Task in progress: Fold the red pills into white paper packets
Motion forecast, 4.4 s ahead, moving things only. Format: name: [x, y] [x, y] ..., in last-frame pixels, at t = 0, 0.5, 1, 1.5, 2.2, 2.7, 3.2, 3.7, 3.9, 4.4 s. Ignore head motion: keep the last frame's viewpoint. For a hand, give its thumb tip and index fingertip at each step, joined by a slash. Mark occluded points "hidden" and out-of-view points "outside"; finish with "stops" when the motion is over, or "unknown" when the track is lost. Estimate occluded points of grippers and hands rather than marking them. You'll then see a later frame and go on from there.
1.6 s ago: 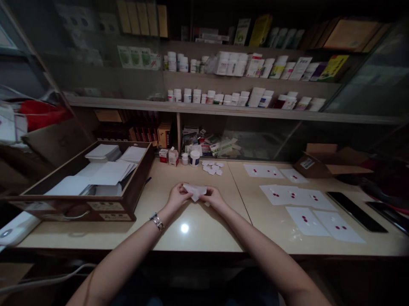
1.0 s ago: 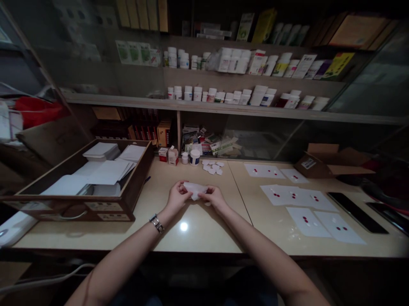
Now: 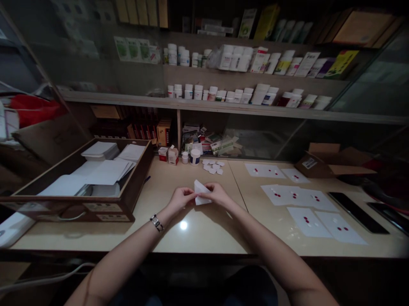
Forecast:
white paper pill packet: [201, 193] [199, 199] [199, 197] [197, 196] [200, 195] [202, 197] [204, 202] [203, 199] [203, 196] [202, 193]
left hand: [201, 194]/[195, 197] [198, 193]/[195, 195] [196, 192]/[194, 193] [196, 194]/[191, 191] [201, 198]/[196, 201] [199, 200]/[197, 203] [200, 205]/[198, 209] [199, 202]/[196, 205] [199, 201]/[196, 204] [198, 196]/[194, 199]
right hand: [199, 194]/[201, 193] [200, 194]/[198, 195] [203, 195]/[196, 194] [199, 197]/[194, 191] [198, 196]/[200, 193] [197, 193]/[199, 196] [198, 195]/[199, 198] [198, 194]/[203, 198] [200, 193]/[203, 197] [204, 186]/[206, 190]

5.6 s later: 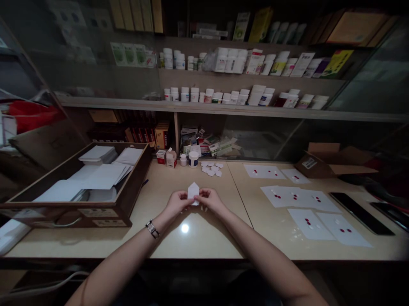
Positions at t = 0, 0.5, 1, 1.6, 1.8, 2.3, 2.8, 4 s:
white paper pill packet: [194, 193] [197, 199] [194, 202] [192, 204] [193, 203] [193, 203] [198, 200] [192, 191]
left hand: [198, 200]/[194, 199] [198, 199]/[195, 202] [195, 197]/[195, 201] [191, 200]/[193, 200] [192, 198]/[192, 199] [193, 199]/[191, 198] [198, 199]/[194, 200] [189, 190]/[189, 191]
right hand: [194, 197]/[196, 198] [194, 200]/[195, 197] [198, 197]/[196, 197] [201, 204]/[194, 205] [201, 203]/[193, 203] [199, 204]/[193, 201] [197, 198]/[200, 202] [195, 199]/[190, 195]

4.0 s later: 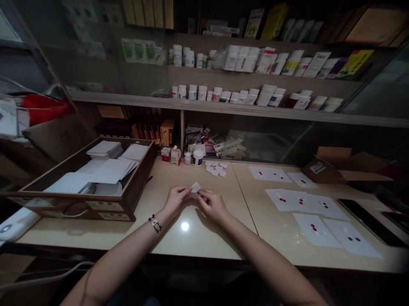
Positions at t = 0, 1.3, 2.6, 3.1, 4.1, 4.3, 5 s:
white paper pill packet: [196, 190] [200, 197] [199, 201] [198, 202] [197, 206] stops
left hand: [193, 188]/[193, 189] [201, 196]/[198, 199] [201, 196]/[197, 197] [199, 196]/[196, 195] [199, 202]/[197, 201] [197, 201]/[197, 200] [202, 205]/[198, 201]
right hand: [199, 198]/[194, 193] [200, 193]/[200, 197] [200, 197]/[203, 199] [200, 197]/[201, 197] [203, 203]/[195, 203] [203, 205]/[194, 205] [198, 201]/[198, 204]

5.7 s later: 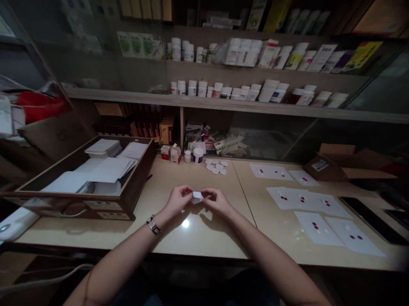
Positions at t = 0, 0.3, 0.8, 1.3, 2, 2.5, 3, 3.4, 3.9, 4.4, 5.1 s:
left hand: [197, 195]/[196, 196] [198, 199]/[198, 199] [197, 193]/[196, 195] [196, 193]/[193, 196] [198, 192]/[195, 193] [201, 197]/[197, 197] [197, 197]/[195, 197] [200, 203]/[196, 200] [199, 193]/[194, 199] [199, 192]/[194, 194] [196, 192]/[193, 187]

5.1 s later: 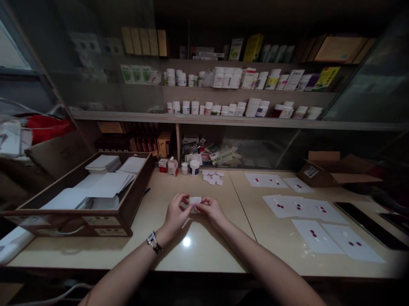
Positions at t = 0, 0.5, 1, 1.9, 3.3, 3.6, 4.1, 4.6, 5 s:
left hand: [192, 203]/[190, 199] [193, 205]/[193, 205] [191, 206]/[195, 204] [192, 206]/[192, 206] [192, 205]/[192, 207] [192, 208]/[198, 203] [195, 209]/[199, 205] stops

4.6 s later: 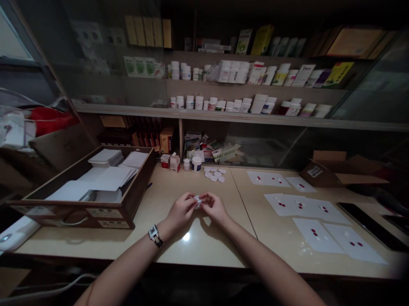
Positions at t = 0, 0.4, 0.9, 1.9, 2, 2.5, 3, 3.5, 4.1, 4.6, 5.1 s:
left hand: [196, 204]/[201, 204] [195, 203]/[200, 203] [194, 204]/[197, 207] [192, 202]/[194, 203] [193, 202]/[194, 203] [192, 200]/[193, 202] [192, 200]/[193, 202] [193, 200]/[193, 200] [195, 206]/[199, 206] [195, 203]/[196, 206] [199, 202]/[193, 198]
right hand: [200, 204]/[200, 200] [198, 205]/[195, 204] [198, 206]/[194, 205] [196, 206]/[192, 207] [196, 206]/[193, 207] [198, 206]/[195, 205] [196, 206]/[193, 207] [197, 205]/[195, 205] [199, 204]/[198, 206] [199, 204]/[198, 206] [196, 203]/[198, 201]

